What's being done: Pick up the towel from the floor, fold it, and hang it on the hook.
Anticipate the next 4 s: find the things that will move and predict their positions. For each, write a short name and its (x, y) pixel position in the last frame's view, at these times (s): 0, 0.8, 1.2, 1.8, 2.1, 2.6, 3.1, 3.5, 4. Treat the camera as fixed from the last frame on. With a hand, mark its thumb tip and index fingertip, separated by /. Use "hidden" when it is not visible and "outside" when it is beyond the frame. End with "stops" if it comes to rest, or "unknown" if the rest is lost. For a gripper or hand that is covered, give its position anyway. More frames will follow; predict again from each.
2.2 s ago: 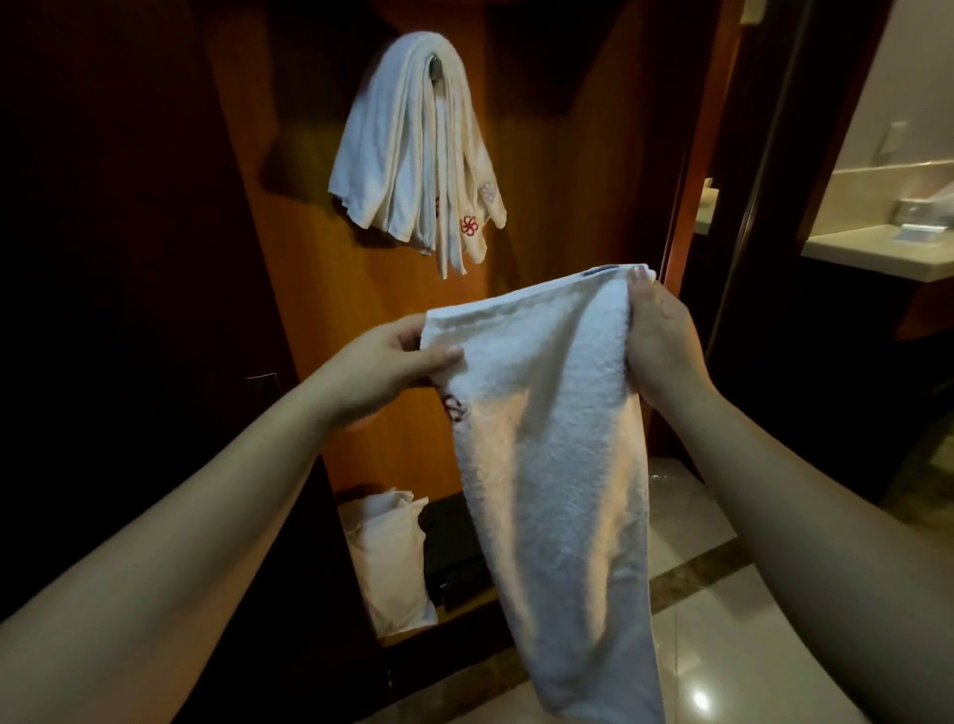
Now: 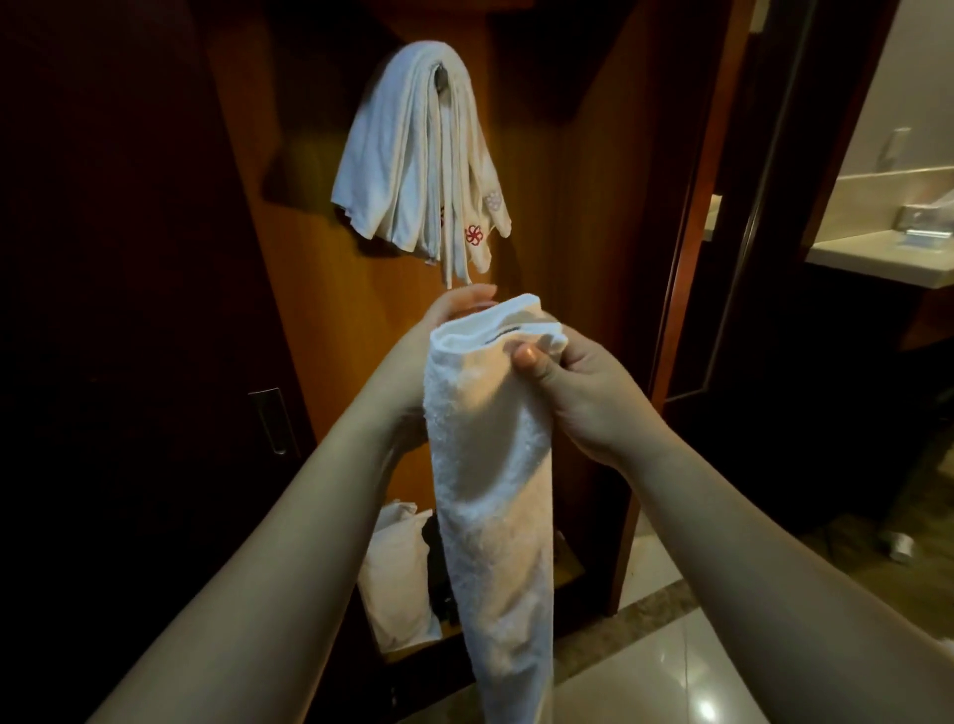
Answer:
white towel with red flower logo: (492, 500) (536, 491) (518, 493) (502, 466) (502, 450) (496, 444) (486, 438) (491, 435) (513, 468)
left hand: (462, 346)/(468, 332) (491, 349)/(479, 344) (485, 339)/(476, 326) (502, 355)/(509, 349) (489, 312)/(482, 314) (485, 305)/(479, 305) (477, 286)/(470, 281) (475, 278)/(472, 275) (482, 284)/(479, 283)
right hand: (498, 344)/(473, 327) (522, 308)/(504, 317) (532, 321)/(532, 284) (585, 249)/(515, 283) (561, 388)/(493, 416) (507, 450)/(527, 425) (510, 431)/(527, 405) (523, 421)/(529, 421) (527, 500)/(504, 483)

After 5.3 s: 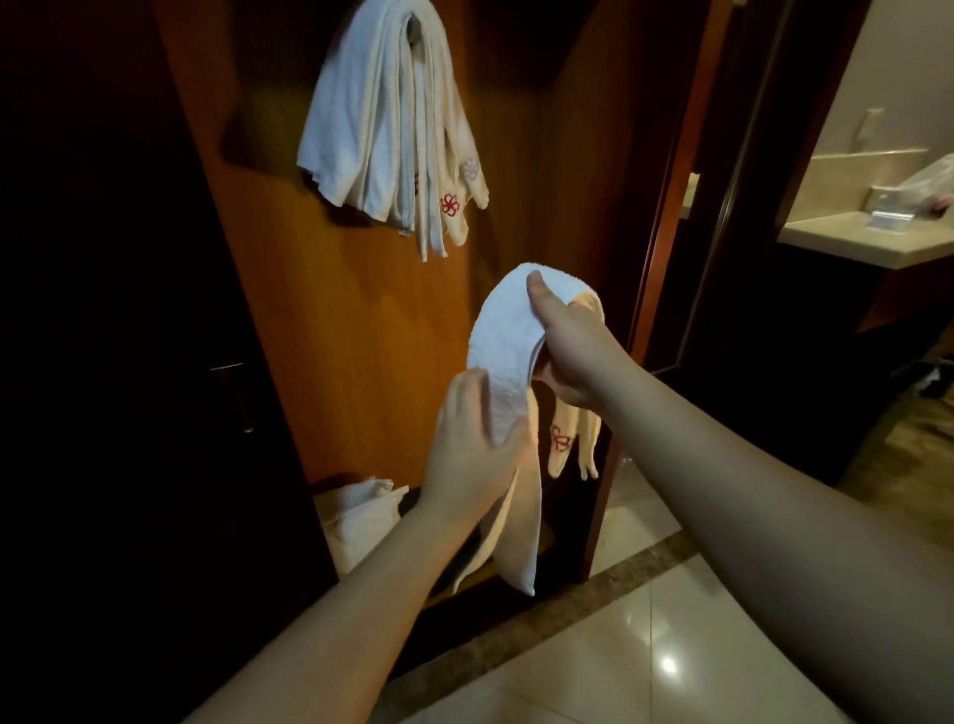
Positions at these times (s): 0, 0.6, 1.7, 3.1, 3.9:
white towel with red flower logo: (511, 351) (529, 311) (506, 344) (519, 338) (402, 252)
left hand: (529, 411)/(486, 361) (441, 411)/(443, 404) (314, 381)/(321, 365) (390, 504)/(389, 467) (446, 301)/(481, 317)
right hand: (529, 268)/(527, 296) (570, 225)/(561, 265) (635, 267)/(624, 279) (597, 249)/(576, 261) (414, 91)/(431, 150)

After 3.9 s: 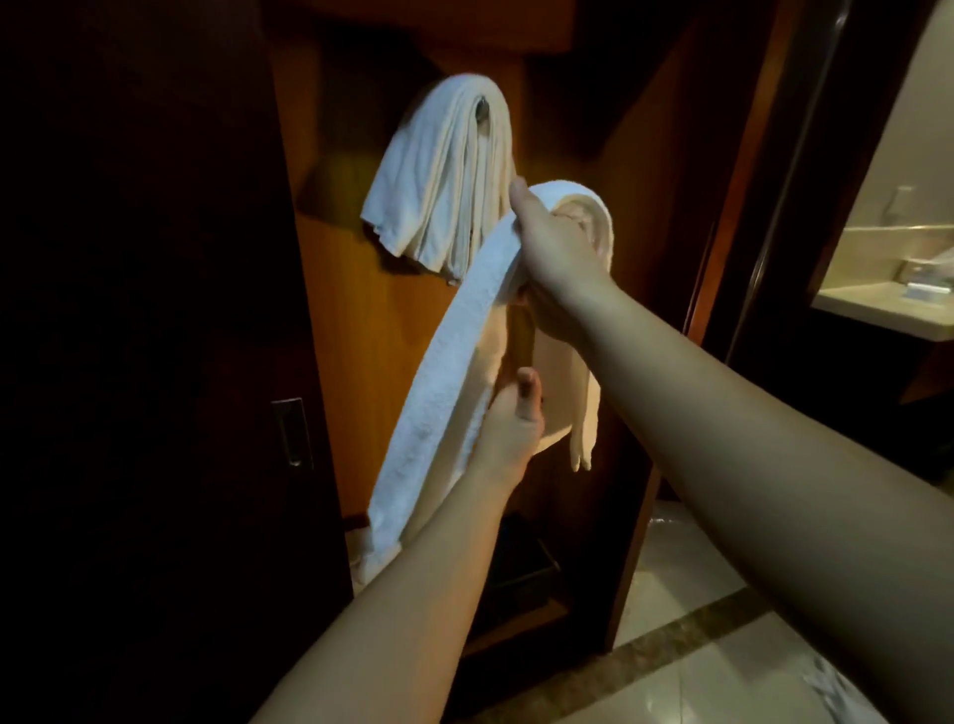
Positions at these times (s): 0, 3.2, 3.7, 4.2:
white towel with red flower logo: (480, 306) (433, 63) (410, 82) (391, 128)
left hand: (524, 355)/(544, 369) (382, 39)/(385, 73) (373, 75)/(408, 101) (394, 133)/(412, 140)
right hand: (511, 172)/(510, 217) (493, 44)/(480, 71) (507, 77)/(486, 102) (496, 117)/(486, 130)

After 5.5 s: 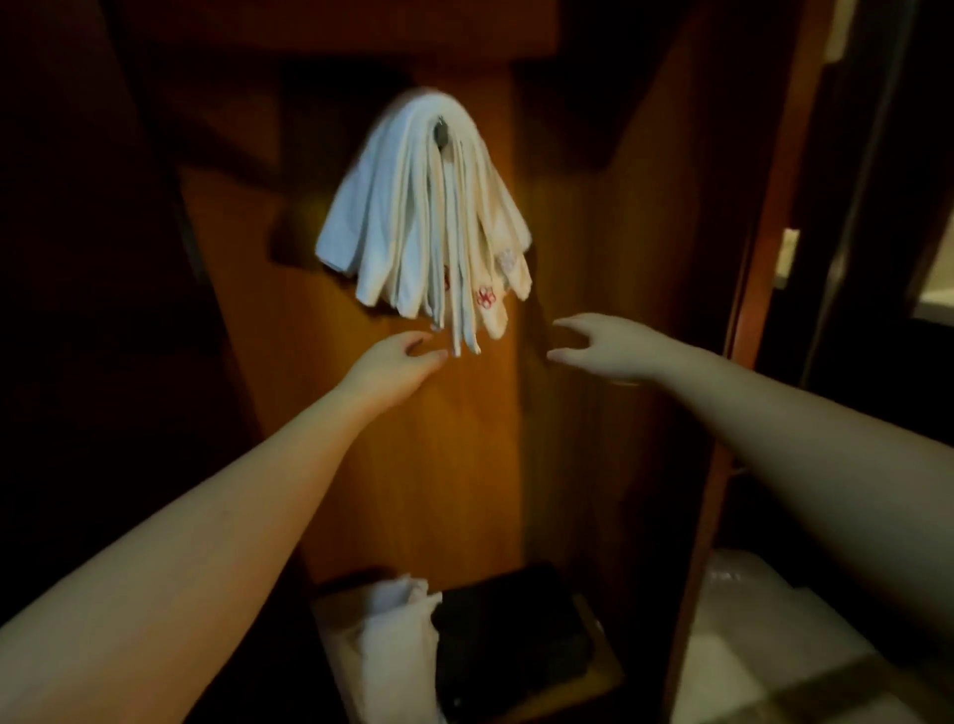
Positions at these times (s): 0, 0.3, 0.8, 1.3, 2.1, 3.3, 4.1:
left hand: (445, 347)/(433, 328) (525, 554)/(517, 503) outside outside outside outside outside
right hand: (543, 350)/(552, 319) (630, 596)/(634, 526) outside outside outside outside outside

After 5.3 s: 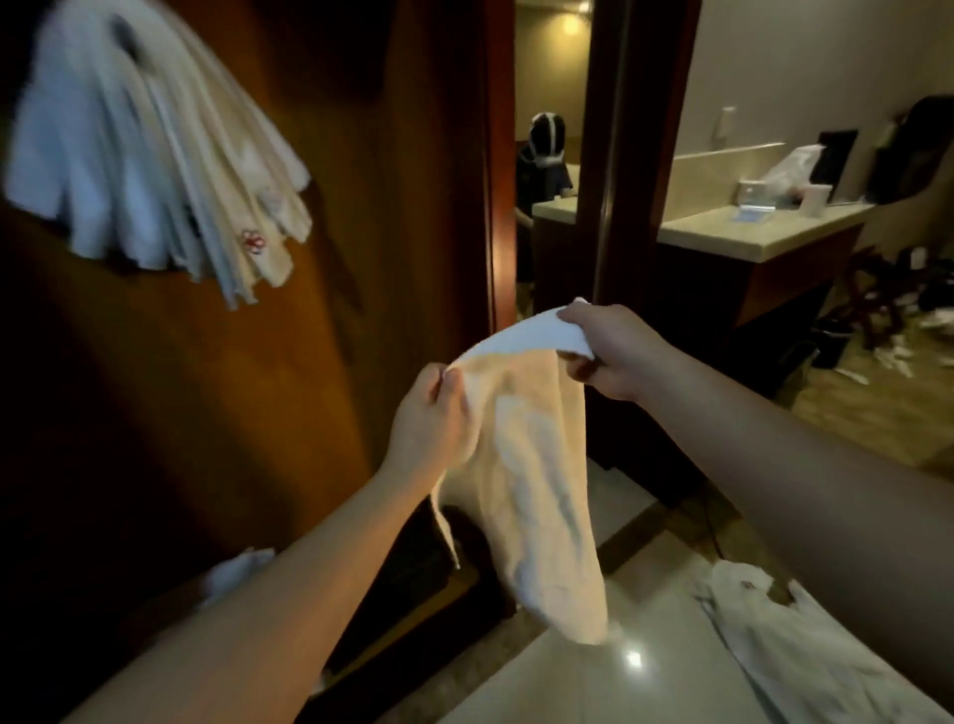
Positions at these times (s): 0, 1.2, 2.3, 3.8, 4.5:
white towel with red flower logo: (529, 463) (275, 576) outside outside outside
left hand: (456, 367)/(469, 385) outside outside/(31, 648) outside outside
right hand: (559, 315)/(559, 320) (413, 283)/(427, 289) (104, 661)/(127, 623) (200, 653)/(165, 663) (220, 621)/(143, 641)

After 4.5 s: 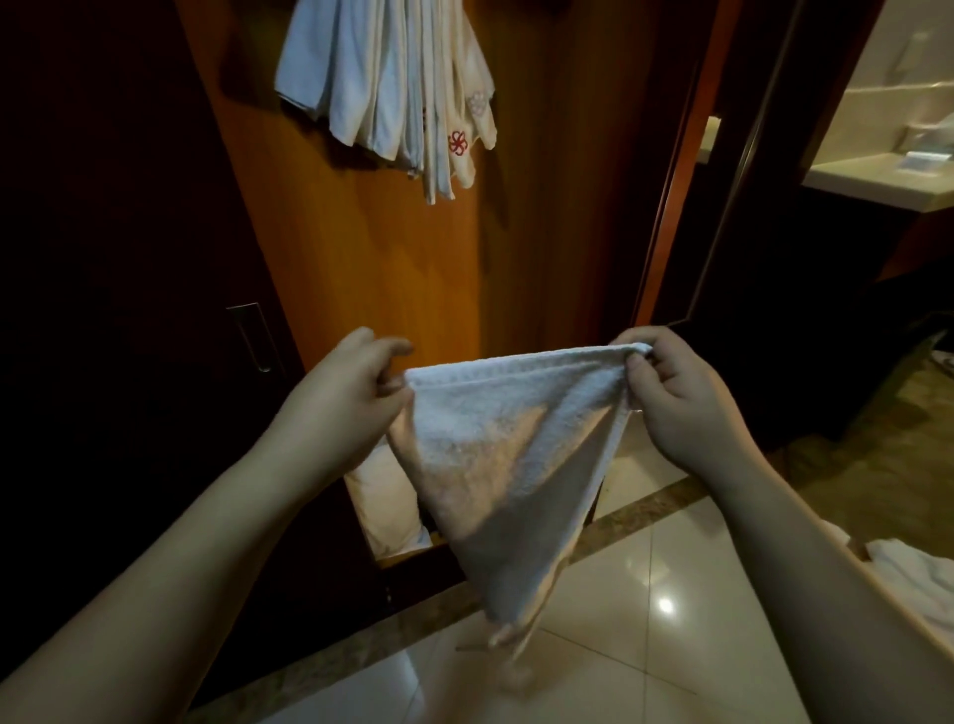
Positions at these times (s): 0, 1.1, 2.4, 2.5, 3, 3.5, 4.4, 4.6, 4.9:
white towel with red flower logo: (507, 470) (531, 432) (479, 458) (482, 446) (492, 494) (517, 452) (481, 376) (476, 360) (478, 350)
left hand: (405, 380)/(417, 343) (421, 302)/(444, 295) (473, 453)/(486, 438) (477, 455)/(499, 440) (460, 443)/(505, 419) (486, 359)/(493, 328) (482, 261)/(486, 260) (482, 250)/(482, 245) (463, 226)/(468, 215)
right hand: (624, 349)/(600, 343) (667, 242)/(648, 223) (481, 449)/(471, 443) (486, 449)/(463, 442) (499, 418)/(474, 432) (534, 322)/(500, 331) (505, 397)/(527, 373) (487, 379)/(518, 349) (513, 348)/(515, 350)

